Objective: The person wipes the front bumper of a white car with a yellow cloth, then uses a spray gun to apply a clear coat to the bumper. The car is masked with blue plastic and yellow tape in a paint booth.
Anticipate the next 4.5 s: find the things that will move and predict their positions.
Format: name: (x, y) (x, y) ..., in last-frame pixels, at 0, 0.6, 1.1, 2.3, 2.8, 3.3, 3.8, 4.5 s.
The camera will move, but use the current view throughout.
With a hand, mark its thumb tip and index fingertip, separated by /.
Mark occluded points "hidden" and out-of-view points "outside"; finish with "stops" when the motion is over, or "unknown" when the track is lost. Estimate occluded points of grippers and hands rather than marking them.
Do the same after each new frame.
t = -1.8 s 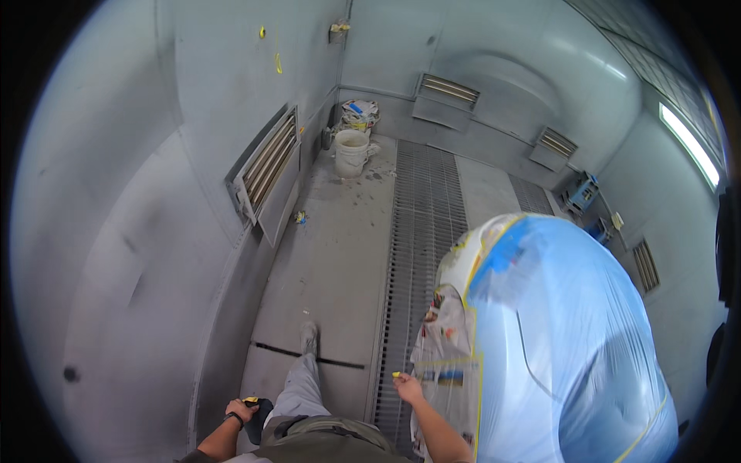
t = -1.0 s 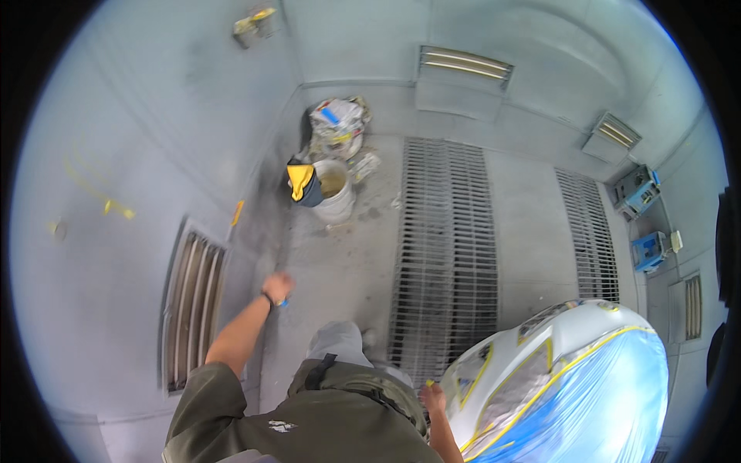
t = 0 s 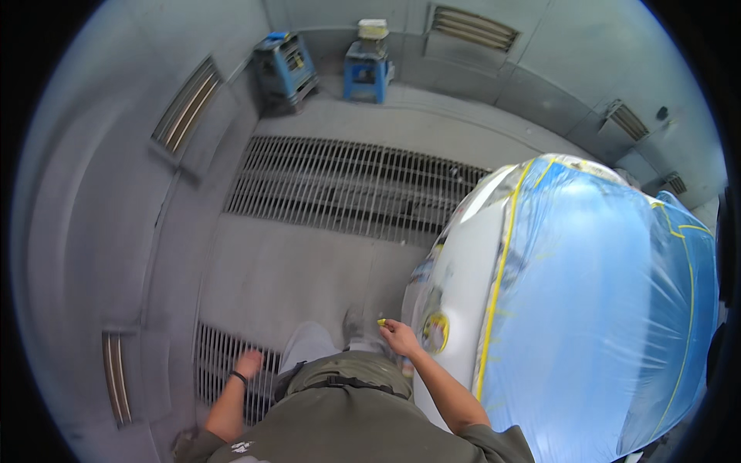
small piece of yellow tape: (381, 322) (454, 200) (520, 144) (627, 192) (638, 212) (661, 232) (668, 240) (678, 240)
left hand: (254, 360)/(253, 360) (311, 179)/(307, 181) (414, 125)/(408, 129) (579, 142)/(574, 144) (628, 171)/(625, 171) (630, 185)/(626, 184) (656, 203)/(654, 202) (686, 187)/(686, 186)
right hand: (380, 330)/(382, 325) (451, 199)/(451, 204) (518, 142)/(516, 147) (627, 190)/(625, 193) (638, 208)/(635, 211) (662, 230)/(659, 233) (669, 239)/(667, 240) (678, 239)/(677, 241)

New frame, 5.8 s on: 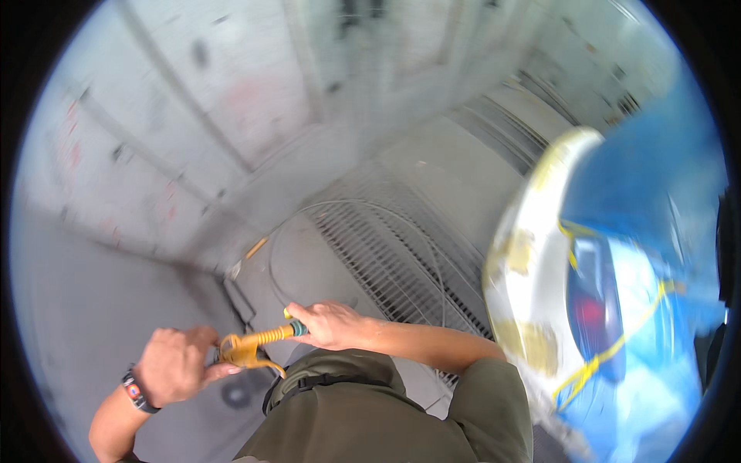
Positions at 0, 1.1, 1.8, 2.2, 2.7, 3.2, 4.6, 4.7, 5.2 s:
small piece of yellow tape: (287, 313) hidden hidden hidden hidden hidden (442, 390) (442, 385) hidden
yellow air blow gun with hose: (241, 350) (413, 392) (428, 419) (446, 416) (449, 418) (449, 427) (447, 382) (447, 378) (441, 374)
left hand: (235, 368)/(210, 353) (441, 371)/(453, 364) (542, 335)/(555, 359) (544, 324)/(552, 347) (551, 332)/(562, 356) (540, 341)/(550, 360) (505, 345)/(514, 359) (498, 328)/(504, 342) (530, 351)/(540, 371)
right hand: (294, 340)/(295, 317) (400, 403)/(407, 398) (423, 425)/(413, 426) (442, 412)/(434, 412) (446, 414)/(439, 413) (446, 420)/(443, 419) (450, 385)/(435, 382) (449, 382)/(435, 381) (442, 369)/(428, 366)

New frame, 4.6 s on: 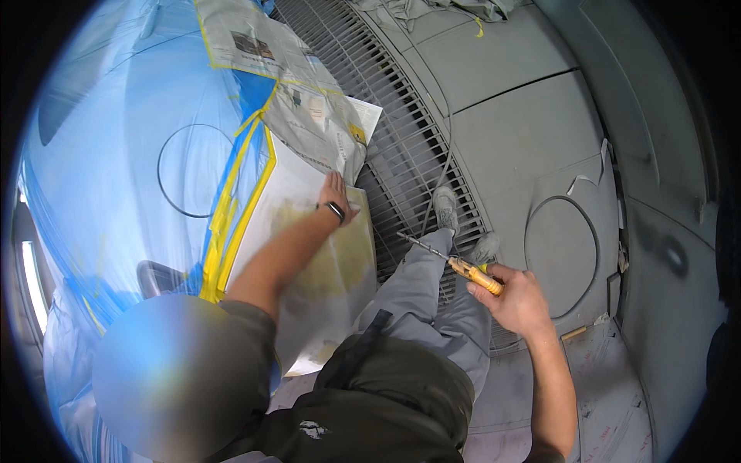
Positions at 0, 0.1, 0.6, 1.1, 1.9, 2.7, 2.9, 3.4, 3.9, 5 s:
yellow air blow gun with hose: (470, 272) (469, 284) (479, 331) (455, 394) (484, 326) (466, 288) (453, 320) (446, 358) (472, 356) (467, 269)
left hand: (356, 211)/(342, 180) (364, 236)/(356, 204) (319, 218)/(302, 180) (297, 316)/(288, 283) (303, 210)/(284, 177) (356, 217)/(347, 184) (359, 270)/(353, 235) (352, 300)/(343, 269) (348, 286)/(340, 253) (350, 203)/(346, 177)
right hand: (471, 293)/(487, 281) (471, 298)/(488, 286) (477, 351)/(491, 341) (456, 409)/(469, 393) (478, 349)/(488, 341) (471, 302)/(482, 299) (459, 331)/(469, 324) (450, 369)/(459, 359) (471, 367)/(480, 359) (469, 280)/(478, 280)

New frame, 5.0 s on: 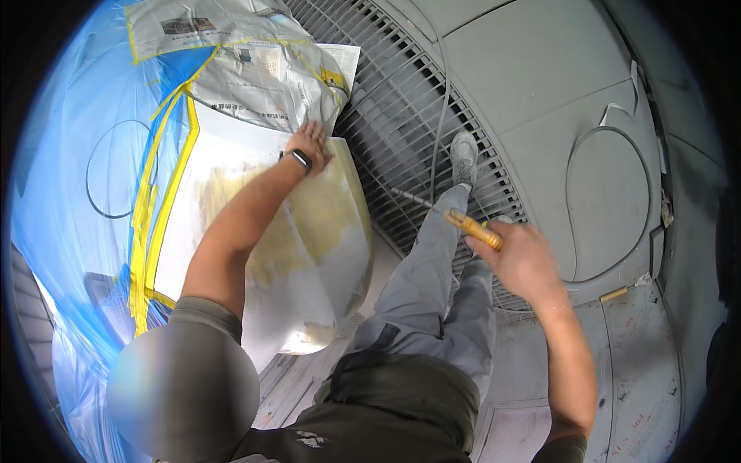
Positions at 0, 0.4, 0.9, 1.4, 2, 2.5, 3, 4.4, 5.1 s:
yellow air blow gun with hose: (469, 226) (454, 271) (463, 207) (469, 219) (474, 252) (469, 267) (469, 252) (427, 364) (438, 349)
left hand: (330, 156)/(322, 128) (369, 279)/(375, 247) (322, 170)/(314, 136) (350, 170)/(337, 146) (366, 245)/(363, 227) (368, 273)/(359, 256) (355, 224)/(350, 209) (332, 286)/(341, 274) (366, 243)/(370, 219)
right hand: (472, 243)/(488, 241) (462, 285)/(478, 277) (467, 224)/(484, 228) (475, 231)/(488, 229) (481, 264)/(494, 258) (476, 279)/(488, 274) (477, 264)/(490, 260) (428, 374)/(440, 369) (438, 360)/(449, 356)

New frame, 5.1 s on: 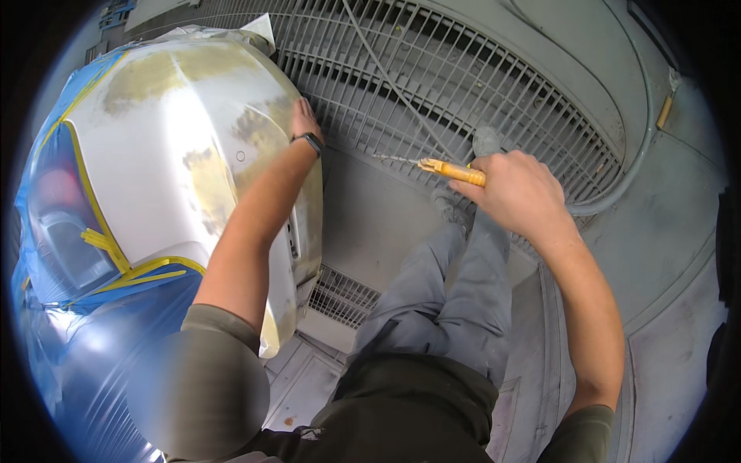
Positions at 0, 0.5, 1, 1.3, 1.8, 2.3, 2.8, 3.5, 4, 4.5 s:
yellow air blow gun with hose: (447, 169) (417, 271) (445, 159) (425, 264) (463, 226) (475, 237) (442, 267) (412, 72) (348, 37) (250, 35)
left hand: (319, 137)/(309, 106) (316, 252)/(323, 232) (301, 118)/(281, 87) (315, 233)/(322, 197) (288, 140)/(276, 100) (301, 192)/(301, 146) (298, 275)/(298, 235) (271, 243)/(238, 215) (246, 208)/(210, 185) (182, 192)/(153, 149)
right hand: (460, 189)/(485, 187) (427, 282)/(448, 273) (454, 186)/(488, 186) (434, 288)/(458, 275) (467, 256)/(495, 247) (476, 266)/(499, 256) (448, 292)/(480, 273) (423, 90)/(482, 90) (351, 46)/(419, 40) (244, 49)/(314, 25)

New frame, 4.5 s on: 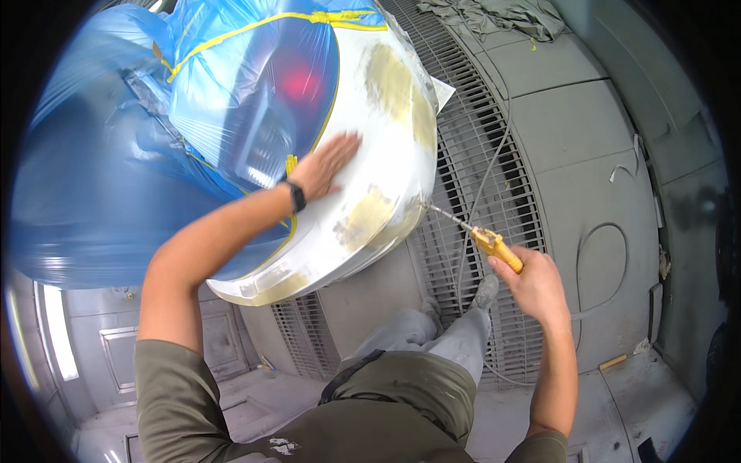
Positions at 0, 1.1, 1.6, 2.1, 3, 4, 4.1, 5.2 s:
yellow air blow gun with hose: (492, 244) (415, 356) (393, 354) (401, 335) (410, 345) (320, 355) (321, 357) (351, 376)
left hand: (342, 187)/(357, 145) (333, 279)/(337, 251) (345, 269)/(340, 234) (315, 241)/(304, 205) (315, 266)/(309, 238) (271, 300)/(270, 279) (270, 301)/(269, 280) (284, 287)/(281, 264)
right hand: (490, 261)/(505, 266) (403, 363)/(417, 369) (380, 361)/(399, 368) (390, 345)/(410, 349) (402, 355)/(419, 358) (318, 361)/(330, 366) (316, 362)/(328, 367) (344, 382)/(355, 385)

